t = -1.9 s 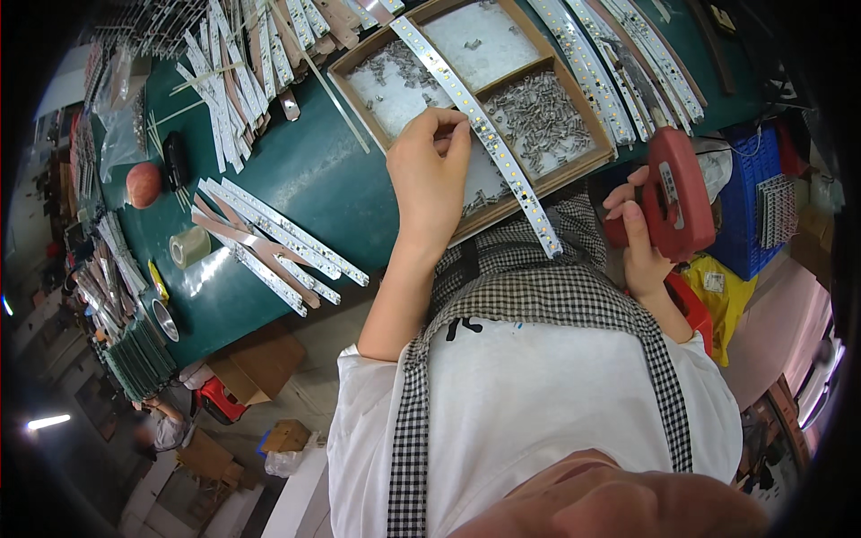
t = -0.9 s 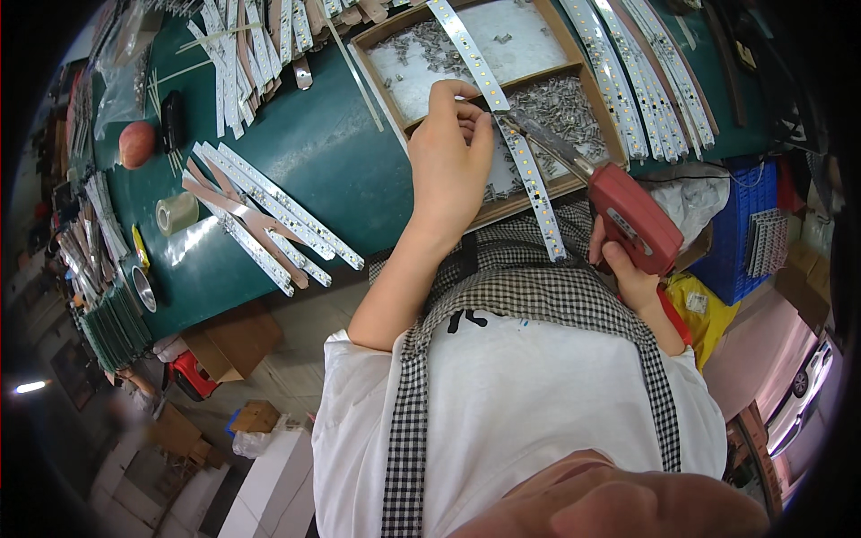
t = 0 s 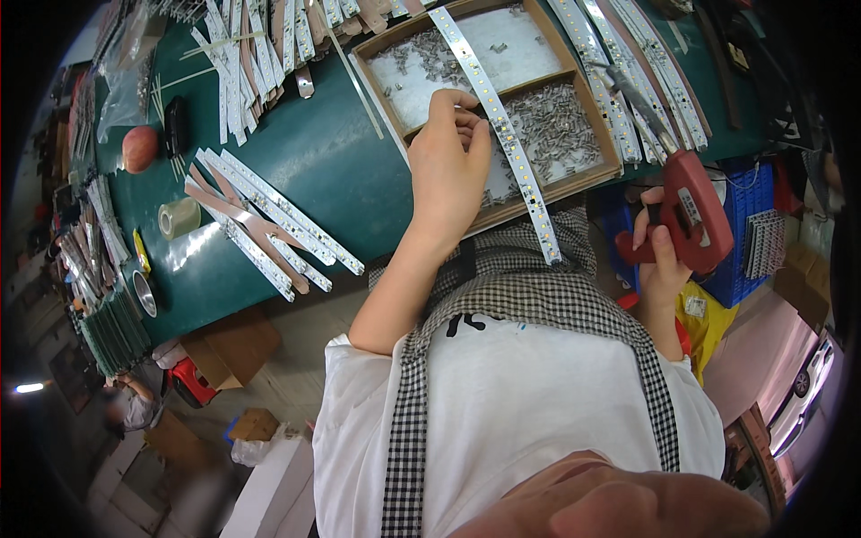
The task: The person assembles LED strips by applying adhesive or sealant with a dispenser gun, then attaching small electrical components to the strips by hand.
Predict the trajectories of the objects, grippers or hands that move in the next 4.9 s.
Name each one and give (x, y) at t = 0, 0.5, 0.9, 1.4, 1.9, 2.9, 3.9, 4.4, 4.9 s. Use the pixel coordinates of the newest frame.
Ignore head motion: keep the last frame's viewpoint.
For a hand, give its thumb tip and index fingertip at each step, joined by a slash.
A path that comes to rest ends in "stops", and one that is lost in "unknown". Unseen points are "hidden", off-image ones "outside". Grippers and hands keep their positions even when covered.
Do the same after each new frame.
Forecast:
red soldering gun: (690, 198) (624, 208) (681, 204) (715, 151) (714, 146) (663, 209) (675, 209) (674, 209) (645, 195)
white LED strip: (504, 130) (504, 129) (505, 127) (502, 129) (365, 141) hidden hidden hidden hidden
white LED strip: hidden hidden hidden hidden hidden (486, 123) (514, 127) stops
small metal component: hidden hidden hidden hidden hidden hidden hidden (528, 172) (572, 208)
left hand: (483, 124)/(469, 105) (483, 124)/(471, 108) (484, 122)/(470, 104) (490, 135)/(466, 128) (368, 164)/(338, 155) (507, 157)/(494, 141) (477, 144)/(474, 132) (524, 177)/(518, 162) (566, 215)/(561, 195)
right hand: (656, 228)/(670, 177) (604, 242)/(602, 204) (653, 233)/(662, 180) (687, 152)/(739, 146) (688, 148)/(735, 139) (608, 214)/(624, 188) (622, 212)/(638, 187) (604, 219)/(631, 182) (578, 223)/(640, 145)

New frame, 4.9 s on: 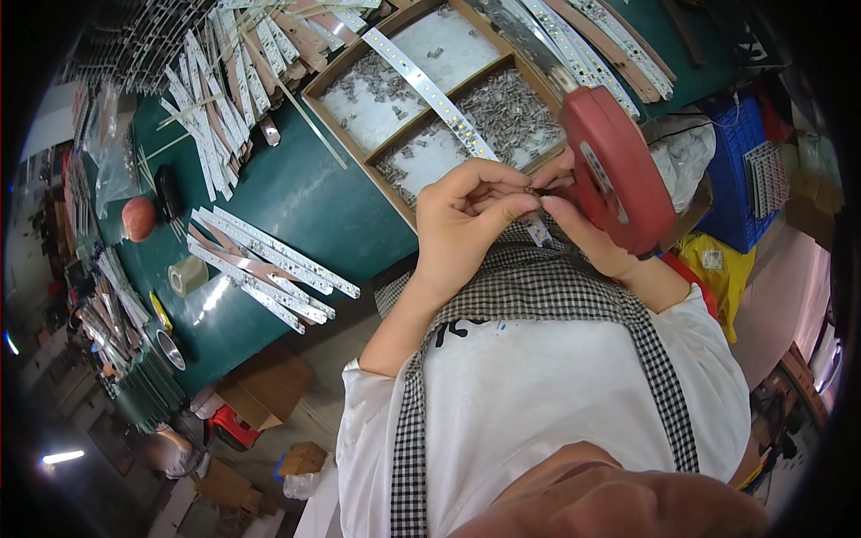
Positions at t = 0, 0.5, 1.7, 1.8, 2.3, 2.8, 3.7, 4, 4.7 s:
red soldering gun: (608, 159) (616, 133) (636, 155) (636, 156) (617, 163) (536, 176) (612, 161) stops
left hand: (530, 200)/(522, 182) (524, 184)/(513, 168) (441, 128)/(441, 125) (440, 128)/(440, 124) (444, 123)/(443, 122) (459, 129)/(451, 125) (435, 140)/(436, 134) (437, 139)/(436, 133) (442, 137)/(441, 133)
right hand: (547, 205)/(590, 109) (551, 188)/(574, 101) (589, 193)/(599, 141) (591, 190)/(599, 141) (565, 195)/(596, 128) (515, 200)/(544, 143) (560, 190)/(605, 125) (558, 192)/(596, 124) (561, 193)/(598, 125)

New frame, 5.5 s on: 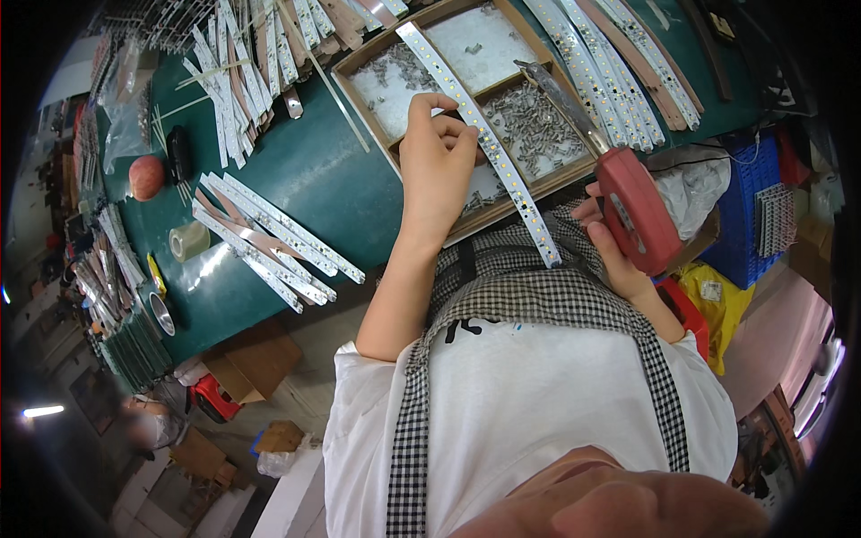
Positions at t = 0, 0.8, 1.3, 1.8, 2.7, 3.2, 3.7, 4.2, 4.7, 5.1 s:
red soldering gun: (632, 199) (618, 207) (606, 216) (617, 205) (680, 137) (707, 143) (659, 224) (692, 211) (691, 203) (696, 202)
white LED strip: (486, 137) (492, 138) (492, 138) (492, 137) (456, 133) (255, 218) stops
white LED strip: hidden hidden hidden hidden hidden hidden (485, 126) (503, 139) (487, 134) (488, 134)
left hand: (470, 131)/(454, 110) (467, 134)/(447, 107) (466, 135)/(447, 108) (465, 135)/(448, 110) (469, 164)/(441, 144) (256, 206)/(237, 208) (506, 136)/(474, 118) (517, 175)/(484, 126) (496, 163)/(473, 133) (443, 146)/(435, 133)
right hand: (584, 228)/(614, 160) (598, 239)/(590, 208) (582, 253)/(593, 180) (596, 239)/(591, 203) (647, 149)/(708, 126) (660, 148)/(713, 131) (601, 231)/(637, 196) (634, 219)/(652, 185) (636, 215)/(658, 179) (641, 214)/(656, 180)

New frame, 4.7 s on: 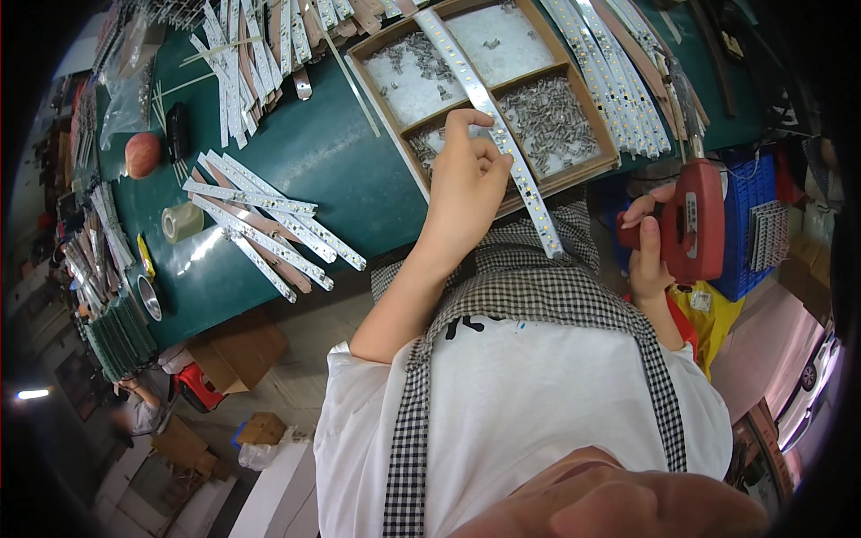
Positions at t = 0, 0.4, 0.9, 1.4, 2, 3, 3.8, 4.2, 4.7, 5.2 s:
red soldering gun: (696, 210) (700, 209) (700, 207) (696, 203) (693, 202) (688, 201) (684, 205) (671, 202) (547, 153) (641, 210)
left hand: (505, 158)/(484, 128) (454, 138)/(448, 124) (462, 137)/(463, 123) (478, 122)/(477, 116) (476, 121)/(470, 115) (474, 118)/(464, 104) (473, 120)/(461, 104) (478, 117)/(463, 98) (481, 115)/(462, 94) (474, 123)/(458, 101)
right hand: (642, 218)/(664, 184) (646, 217)/(663, 185) (646, 217)/(667, 182) (645, 214)/(659, 183) (643, 212)/(652, 181) (639, 211)/(648, 184) (635, 216)/(643, 186) (621, 220)/(627, 184) (526, 196)/(567, 123) (592, 231)/(626, 171)

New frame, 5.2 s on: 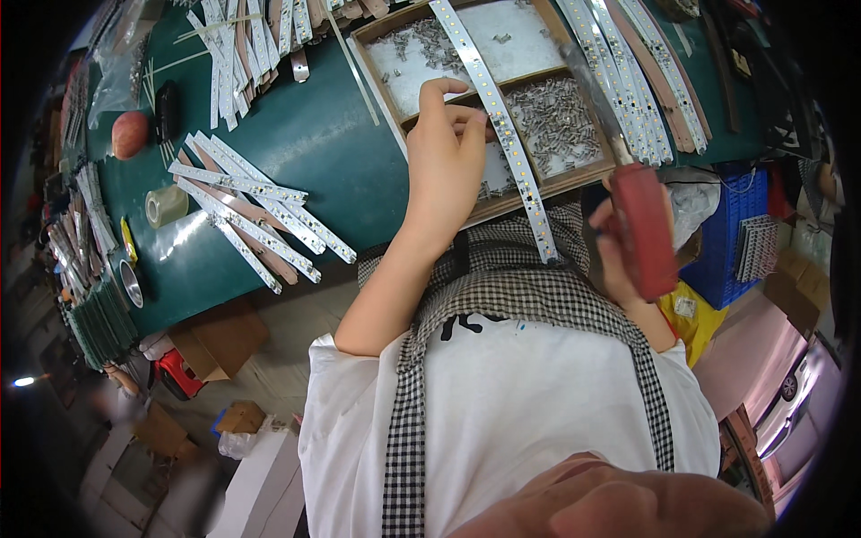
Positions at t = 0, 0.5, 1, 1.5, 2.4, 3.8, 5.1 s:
red soldering gun: (640, 219) (632, 206) (618, 217) (633, 216) (714, 127) (677, 247) (681, 207)
white LED strip: (504, 125) (505, 123) (506, 124) (504, 121) (481, 120) (248, 211) (248, 211)
white LED strip: hidden hidden hidden hidden hidden (629, 99) (510, 130)
left hand: (479, 116)/(464, 93) (481, 117)/(467, 92) (486, 117)/(470, 94) (485, 116)/(469, 93) (487, 153)/(456, 130) (506, 150)/(508, 134) (533, 185)/(528, 169)
right hand: (589, 236)/(629, 180) (611, 242)/(602, 202) (593, 241)/(594, 214) (600, 249)/(606, 192) (692, 138)/(741, 113) (630, 196)/(659, 189) (628, 212)/(650, 180)

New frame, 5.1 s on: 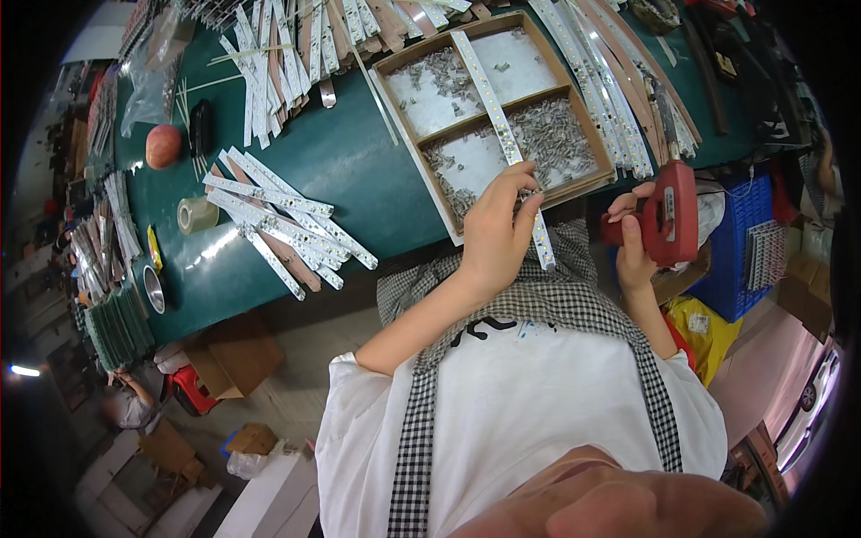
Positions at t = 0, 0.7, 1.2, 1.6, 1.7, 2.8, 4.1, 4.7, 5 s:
red soldering gun: (673, 204) (674, 204) (670, 191) (668, 188) (667, 187) (656, 190) (655, 196) (641, 193) (579, 182)
white LED strip: (511, 149) (498, 137) (497, 138) (497, 139) (497, 140) (496, 135) (487, 141) (506, 146) (506, 147)
left hand: (535, 198)/(529, 184) (482, 158)/(481, 151) (477, 132)/(478, 123) (478, 138)/(478, 129) (478, 139)/(478, 131) (476, 131)/(476, 126) (488, 153)/(477, 156) (495, 159)/(487, 161) (489, 139)/(490, 142)
right hand: (624, 216)/(641, 184) (628, 218)/(645, 184) (627, 218)/(639, 172) (626, 213)/(639, 167) (624, 213)/(635, 170) (619, 217)/(613, 186) (608, 228)/(611, 184) (579, 221)/(599, 173) (555, 205)/(596, 145)

